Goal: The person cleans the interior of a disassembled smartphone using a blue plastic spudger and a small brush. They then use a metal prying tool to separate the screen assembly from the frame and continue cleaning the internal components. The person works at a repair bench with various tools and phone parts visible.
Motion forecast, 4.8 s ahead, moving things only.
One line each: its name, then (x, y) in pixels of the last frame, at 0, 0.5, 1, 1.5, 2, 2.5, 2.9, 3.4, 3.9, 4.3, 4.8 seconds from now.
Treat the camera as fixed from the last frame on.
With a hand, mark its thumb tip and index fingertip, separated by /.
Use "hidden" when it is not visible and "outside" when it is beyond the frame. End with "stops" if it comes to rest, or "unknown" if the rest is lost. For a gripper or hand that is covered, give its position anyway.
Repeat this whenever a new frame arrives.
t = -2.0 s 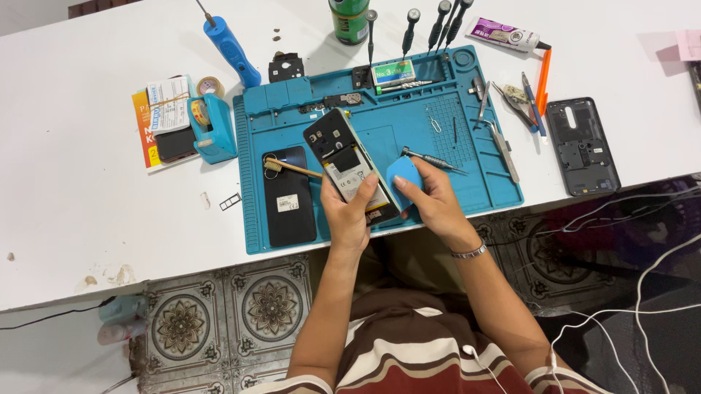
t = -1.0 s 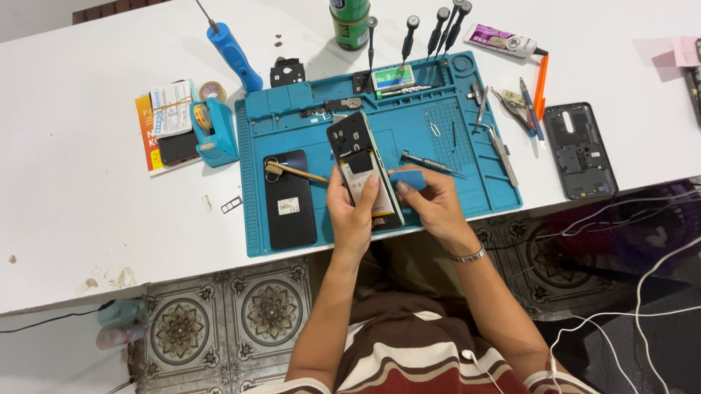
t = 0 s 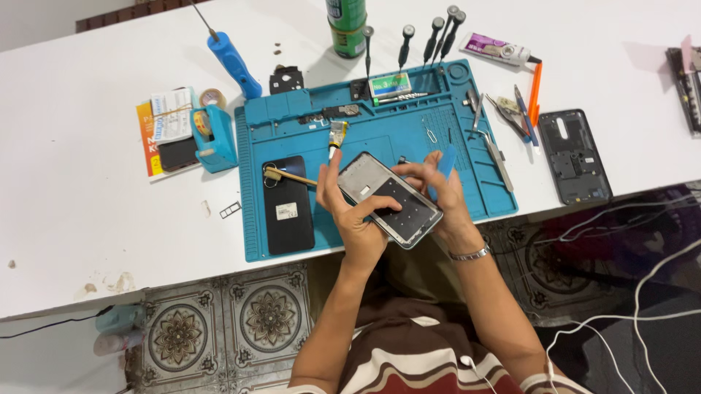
opened smartphone body with battery: (389, 200) (392, 173) (350, 167) (335, 170) (341, 171) (338, 168) (334, 167) (330, 169) (333, 167) (330, 167) (332, 174)
blue plastic pry card: (445, 166) (450, 178) (433, 177) (404, 181) (395, 184) (389, 192) (389, 190) (388, 193) (390, 191) (387, 190) (395, 193)
left hand: (405, 205)/(398, 204) (370, 180)/(369, 167) (349, 172)/(351, 160) (338, 178)/(338, 163) (347, 181)/(338, 165) (341, 175)/(338, 164) (337, 173)/(332, 160) (332, 175)/(325, 158) (332, 173)/(332, 161) (326, 175)/(335, 168) (342, 183)/(342, 178)
right hand: (425, 164)/(429, 168) (413, 177)/(437, 169) (398, 192)/(428, 177) (398, 187)/(401, 182) (390, 190)/(394, 194) (384, 196)/(393, 202) (386, 189)/(390, 195) (381, 194)/(387, 196) (387, 190)/(393, 204) (381, 194)/(373, 183) (385, 196)/(376, 186)

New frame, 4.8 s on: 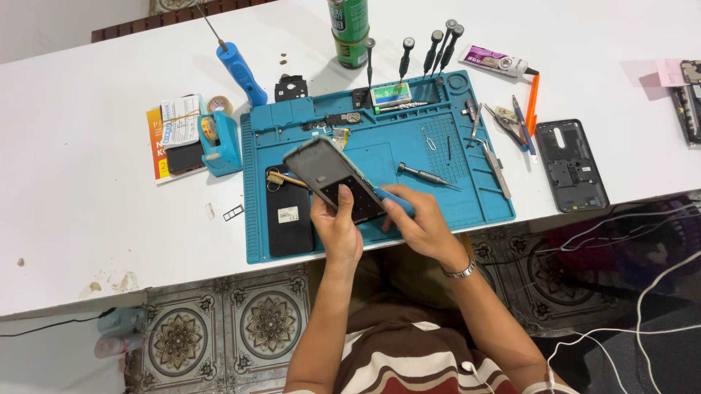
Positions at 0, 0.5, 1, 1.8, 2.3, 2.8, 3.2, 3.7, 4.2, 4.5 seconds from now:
opened smartphone body with battery: (334, 181) (382, 201) (396, 206) (361, 174) (362, 178) (373, 186) (370, 186) (361, 177) (359, 175) (352, 173)
blue plastic pry card: (395, 200) (426, 182) (431, 181) (431, 182) (416, 204) (417, 202) (416, 202) (401, 212) (413, 189) (421, 193)
phone midframe with black camera cover: hidden (381, 191) (376, 178) (346, 147) (348, 149) (369, 154) (364, 154) (347, 149) (336, 146) (327, 173)
left hand: (344, 189)/(344, 185) (379, 197)/(376, 192) (401, 203)/(394, 192) (358, 186)/(363, 170) (368, 193)/(367, 176) (385, 203)/(380, 181) (383, 201)/(377, 179) (375, 190)/(368, 174) (367, 186)/(353, 165) (357, 185)/(351, 172)
right hand: (386, 203)/(377, 193) (427, 187)/(414, 162) (418, 194)/(410, 176) (422, 184)/(407, 173) (401, 210)/(394, 209) (425, 187)/(414, 198) (419, 189)/(411, 198) (397, 203)/(399, 213) (406, 196)/(399, 198) (388, 208)/(413, 196)

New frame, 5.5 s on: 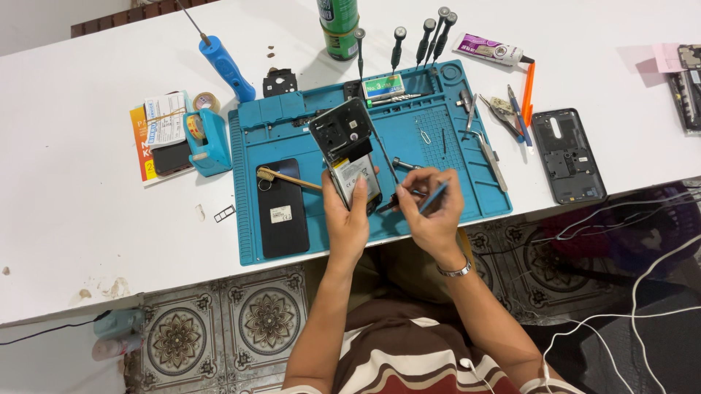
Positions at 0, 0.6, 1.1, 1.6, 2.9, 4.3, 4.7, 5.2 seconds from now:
opened smartphone body with battery: (349, 170) (368, 160) (350, 168) (320, 175) (319, 175) (329, 193) (332, 185) (331, 185)
blue plastic pry card: (434, 197) (431, 183) (450, 175) (428, 173) (432, 188) (416, 195) (414, 189) (413, 199)
phone midframe with black camera cover: (348, 136) (369, 130) (437, 123) (378, 126) (370, 155) stops
gray metal precision screwdriver: (409, 166) (409, 166) (409, 166) hidden (430, 162) stops
left hand: (361, 178)/(353, 161) (378, 189)/(369, 169) (366, 188)/(353, 172) (340, 186)/(320, 169) (334, 185)/(316, 167) (311, 188)/(326, 174) (325, 176)/(318, 163) (327, 179)/(318, 166)
right hand: (400, 189)/(428, 189) (396, 186)/(423, 182) (414, 175)/(439, 173) (400, 175)/(416, 170) (421, 202)/(432, 170) (389, 224)/(418, 197) (387, 208)/(404, 193) (393, 209)/(392, 185)

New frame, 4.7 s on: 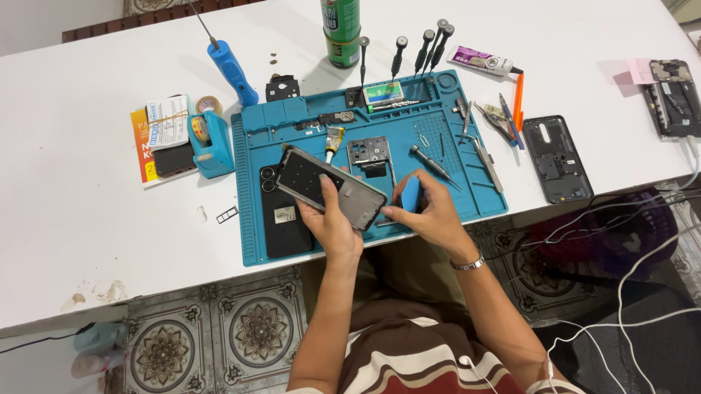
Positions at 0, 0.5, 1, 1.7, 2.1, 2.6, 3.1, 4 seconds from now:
blue plastic pry card: (411, 194) (409, 203) (391, 204) (392, 203) (392, 209) (400, 184) (401, 186) (401, 196)
left hand: (324, 180)/(317, 168) (325, 184)/(316, 171) (316, 183)/(312, 172) (321, 186)/(312, 173) (314, 187)/(311, 173) (315, 187)/(311, 174) (327, 185)/(321, 172) (341, 190)/(323, 176)
right hand: (385, 212)/(401, 197) (390, 213)/(389, 190) (399, 191)/(403, 197) (400, 189)/(404, 197) (396, 205)/(393, 188) (411, 199)/(407, 183) (397, 195)/(410, 164) (394, 200)/(417, 187)

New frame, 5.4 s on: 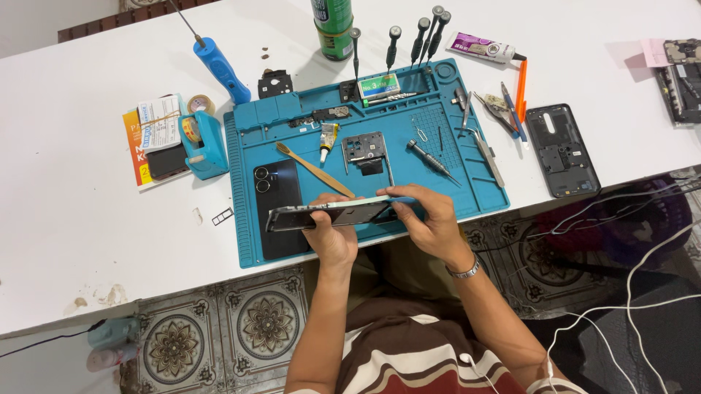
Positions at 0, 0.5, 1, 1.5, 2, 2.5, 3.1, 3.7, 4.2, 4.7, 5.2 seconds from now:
opened smartphone body with battery: (331, 214) (328, 219) (327, 218) (330, 221) (325, 212) (319, 213) (317, 214) (309, 212) (306, 214) (301, 220) (304, 228)
blue plastic pry card: (403, 204) (396, 207) (400, 202) (403, 198) (400, 198) (398, 200) (395, 202) (383, 219) (376, 225) (362, 220) (398, 203)
thin pale phone side rail: (359, 201) (358, 205) (362, 202) (363, 185) (362, 183) (361, 185) (363, 181) (359, 200) (361, 195) (356, 191) (352, 193)
left hand: (318, 214)/(332, 202) (317, 209)/(326, 206) (325, 211)/(332, 207) (329, 213)/(339, 206) (309, 199)/(319, 190) (294, 198)/(315, 194) (287, 202)/(316, 198) (278, 203)/(306, 200) (274, 203)/(303, 202) (269, 216)/(299, 212) (271, 223)/(302, 224)
right hand: (394, 203)/(387, 189) (390, 207)/(383, 197) (391, 204)/(384, 193) (393, 199)/(389, 189) (393, 199)/(390, 187) (391, 202)/(387, 187) (402, 208)/(383, 190) (392, 232)/(370, 218) (380, 238)/(362, 219) (373, 232)/(352, 208) (407, 226)/(375, 200)

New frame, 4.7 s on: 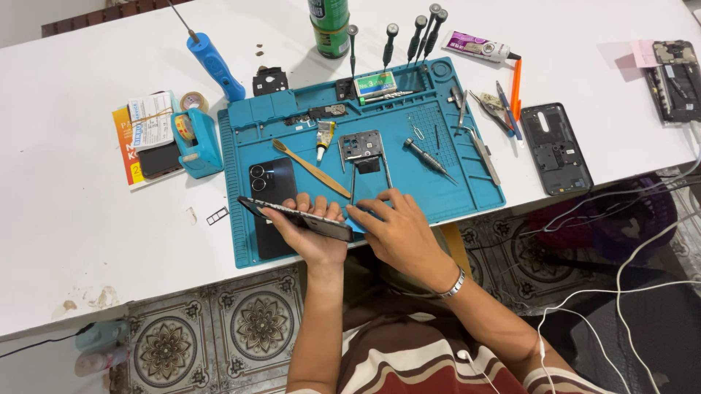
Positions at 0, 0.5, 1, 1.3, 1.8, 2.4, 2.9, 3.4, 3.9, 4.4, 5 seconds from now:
opened smartphone body with battery: (296, 219) (299, 228) stops
blue plastic pry card: (359, 219) (395, 202) (400, 194) (403, 189) stops
thin pale phone side rail: (354, 189) (351, 191) (351, 191) (351, 191) (351, 191) (351, 191) (351, 205) stops
left hand: (264, 215)/(294, 211) (265, 223)/(297, 223) (271, 223)/(301, 220) (273, 222)/(304, 220) (271, 221)/(301, 219) (267, 221)/(299, 220) stops
right hand: (368, 231)/(347, 207) (403, 225)/(371, 199) (365, 223)/(355, 192) (362, 226)/(353, 205) (375, 225)/(376, 217) (378, 238)/(377, 227) stops

